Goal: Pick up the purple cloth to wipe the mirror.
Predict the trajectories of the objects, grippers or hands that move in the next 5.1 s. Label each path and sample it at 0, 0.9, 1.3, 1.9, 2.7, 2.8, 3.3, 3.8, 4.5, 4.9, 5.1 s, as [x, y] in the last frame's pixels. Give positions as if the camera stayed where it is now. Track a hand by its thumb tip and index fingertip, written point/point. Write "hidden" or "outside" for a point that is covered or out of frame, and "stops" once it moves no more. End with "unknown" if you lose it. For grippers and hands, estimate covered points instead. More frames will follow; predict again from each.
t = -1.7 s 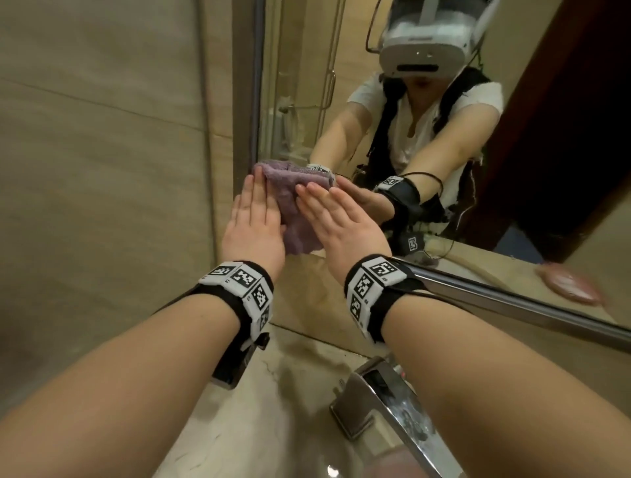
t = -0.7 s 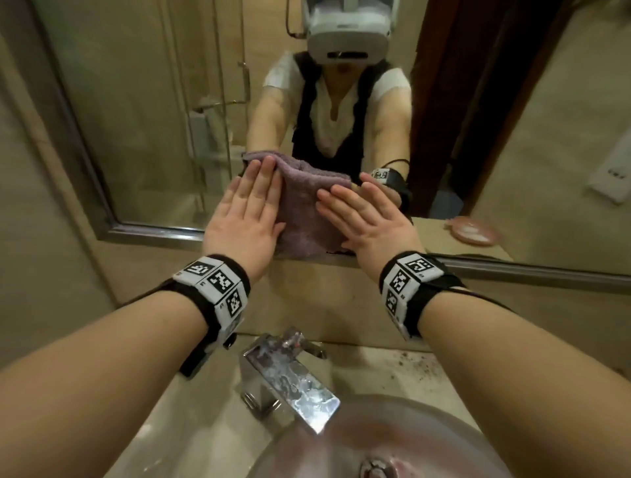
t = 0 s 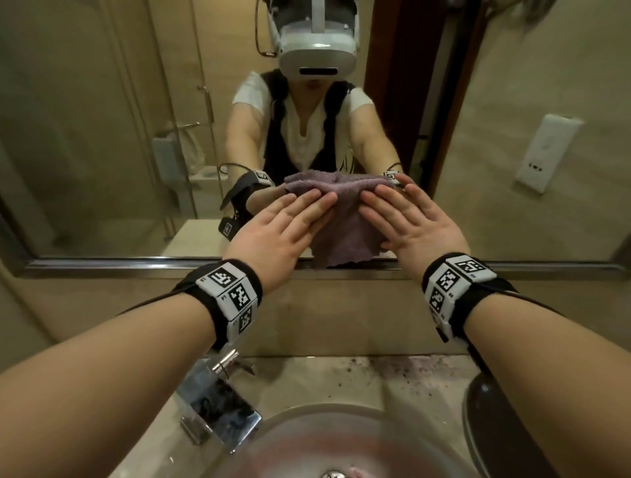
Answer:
purple cloth: [345, 215] [319, 190] [218, 171] [9, 152] [89, 121] [122, 112] [289, 87] [375, 66] [258, 58] [114, 51] [48, 46]
left hand: [297, 240]/[324, 205] [299, 206]/[298, 153] [205, 191]/[183, 133] [9, 171]/outside [107, 143]/[30, 69] [135, 136]/[68, 60] [288, 112]/[253, 22] [370, 95]/outside [259, 87]/outside [125, 81]/outside [65, 75]/outside
right hand: [382, 236]/[365, 196] [346, 221]/[338, 171] [260, 205]/[233, 149] [57, 182]/outside [129, 161]/[82, 85] [160, 158]/[118, 80] [310, 137]/[301, 53] [386, 122]/[392, 37] [282, 119]/[266, 19] [159, 113]/[111, 14] [101, 107]/[37, 3]

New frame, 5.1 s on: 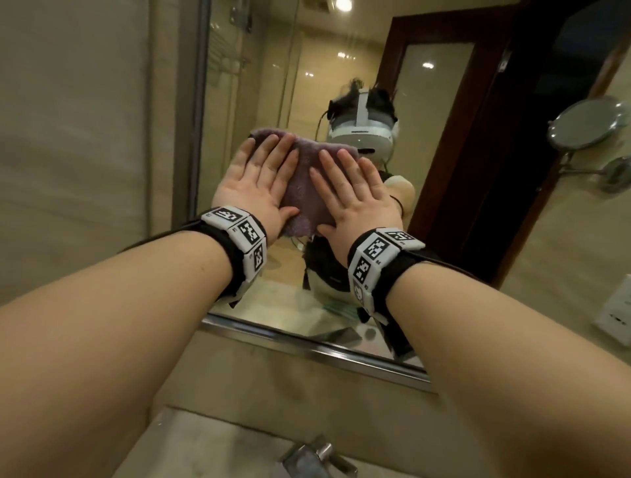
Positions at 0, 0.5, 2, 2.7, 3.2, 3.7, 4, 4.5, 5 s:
purple cloth: [303, 181] [236, 157] [521, 168] [537, 147] [399, 104] [265, 43] [241, 27] [272, 27] [370, 23]
left hand: [300, 197]/[288, 137] [235, 172]/[214, 110] [505, 192]/[515, 117] [525, 174]/[548, 98] [389, 135]/[393, 55] [263, 72]/outside [242, 59]/outside [268, 58]/outside [356, 59]/outside
right hand: [314, 221]/[311, 159] [245, 191]/[238, 127] [530, 205]/[544, 141] [534, 173]/[573, 114] [403, 127]/[420, 60] [273, 61]/outside [249, 50]/outside [280, 39]/outside [376, 38]/outside

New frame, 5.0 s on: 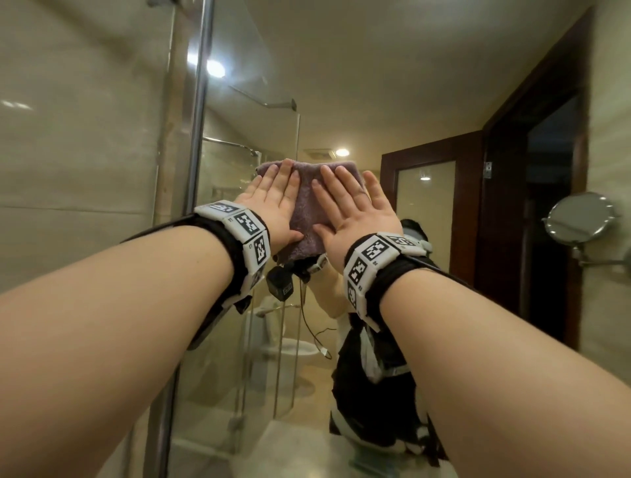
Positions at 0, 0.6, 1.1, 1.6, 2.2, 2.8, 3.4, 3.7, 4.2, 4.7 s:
purple cloth: [307, 208] [425, 200] [543, 199] outside outside outside outside [591, 243] [544, 270] outside
left hand: [303, 231]/[290, 167] [421, 225]/[403, 157] [542, 229]/[520, 155] outside outside outside outside [595, 274]/[575, 197] [550, 304]/[521, 227] outside
right hand: [310, 220]/[312, 170] [438, 212]/[439, 161] [567, 223]/[561, 161] outside outside outside outside [583, 279]/[616, 203] [557, 297]/[563, 230] outside

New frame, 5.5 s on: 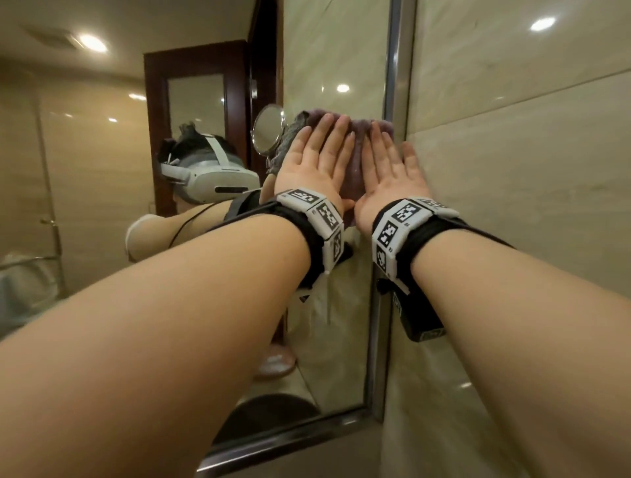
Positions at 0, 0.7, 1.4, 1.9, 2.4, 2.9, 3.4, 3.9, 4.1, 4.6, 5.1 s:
purple cloth: [355, 166] [254, 168] outside [19, 226] [258, 233] [348, 240] [284, 250] [68, 278] [1, 300] [65, 320] [266, 301]
left hand: [358, 190]/[349, 122] [246, 195]/[236, 118] outside [24, 262]/outside [249, 261]/[238, 191] [346, 264]/[343, 204] [272, 276]/[272, 209] [70, 317]/[31, 240] [2, 339]/outside [65, 357]/[19, 282] [257, 331]/[246, 272]
right hand: [344, 197]/[370, 133] [271, 193]/[271, 127] [1, 265]/[4, 171] [40, 264]/[35, 178] [263, 262]/[274, 200] [351, 264]/[361, 211] [287, 280]/[303, 217] [93, 316]/[86, 240] [25, 339]/[20, 257] [80, 353]/[83, 275] [271, 326]/[280, 269]

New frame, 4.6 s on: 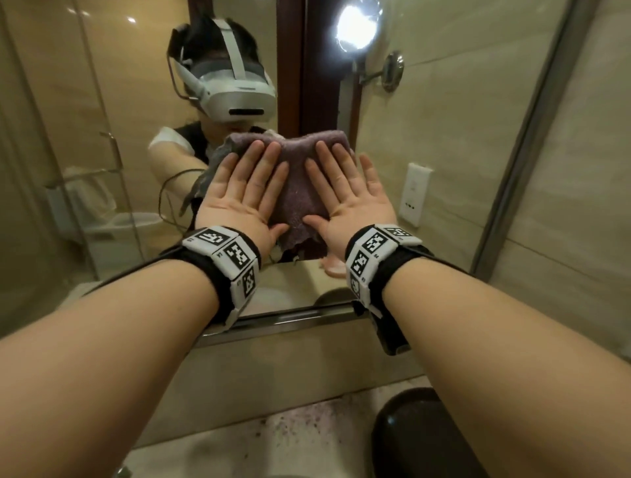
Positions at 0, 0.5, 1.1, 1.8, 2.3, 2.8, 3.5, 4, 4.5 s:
purple cloth: [295, 184] [428, 185] [489, 191] [403, 191] [282, 209] [261, 220] [372, 219] [465, 211] [455, 218]
left hand: [290, 215]/[273, 148] [416, 211]/[423, 156] [481, 215]/[494, 168] [392, 217]/[403, 161] [274, 237]/[269, 179] [248, 249]/[242, 189] [362, 244]/[366, 192] [459, 232]/[473, 185] [447, 237]/[463, 193]
right hand: [301, 212]/[307, 149] [424, 209]/[442, 158] [482, 212]/[499, 162] [400, 217]/[425, 164] [287, 238]/[301, 180] [267, 256]/[279, 197] [371, 245]/[392, 195] [462, 235]/[488, 191] [449, 243]/[476, 197]

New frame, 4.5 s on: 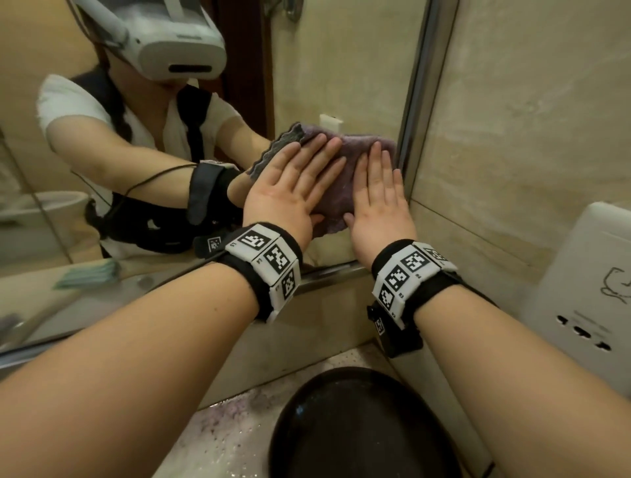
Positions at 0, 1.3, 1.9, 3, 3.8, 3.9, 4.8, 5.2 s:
purple cloth: [342, 178] [73, 252] [305, 213] [350, 269] [315, 292] [308, 295] [198, 329] [133, 348]
left hand: [334, 204]/[342, 145] [79, 287]/[8, 228] [297, 239]/[293, 185] [331, 286]/[322, 283] [287, 303]/[305, 269] [279, 305]/[295, 272] [169, 324]/[177, 307] [97, 341]/[111, 324]
right hand: [342, 211]/[366, 150] [114, 283]/[93, 221] [314, 239]/[327, 185] [356, 288]/[361, 259] [328, 279]/[327, 275] [319, 279]/[320, 276] [214, 303]/[212, 294] [145, 317]/[148, 308]

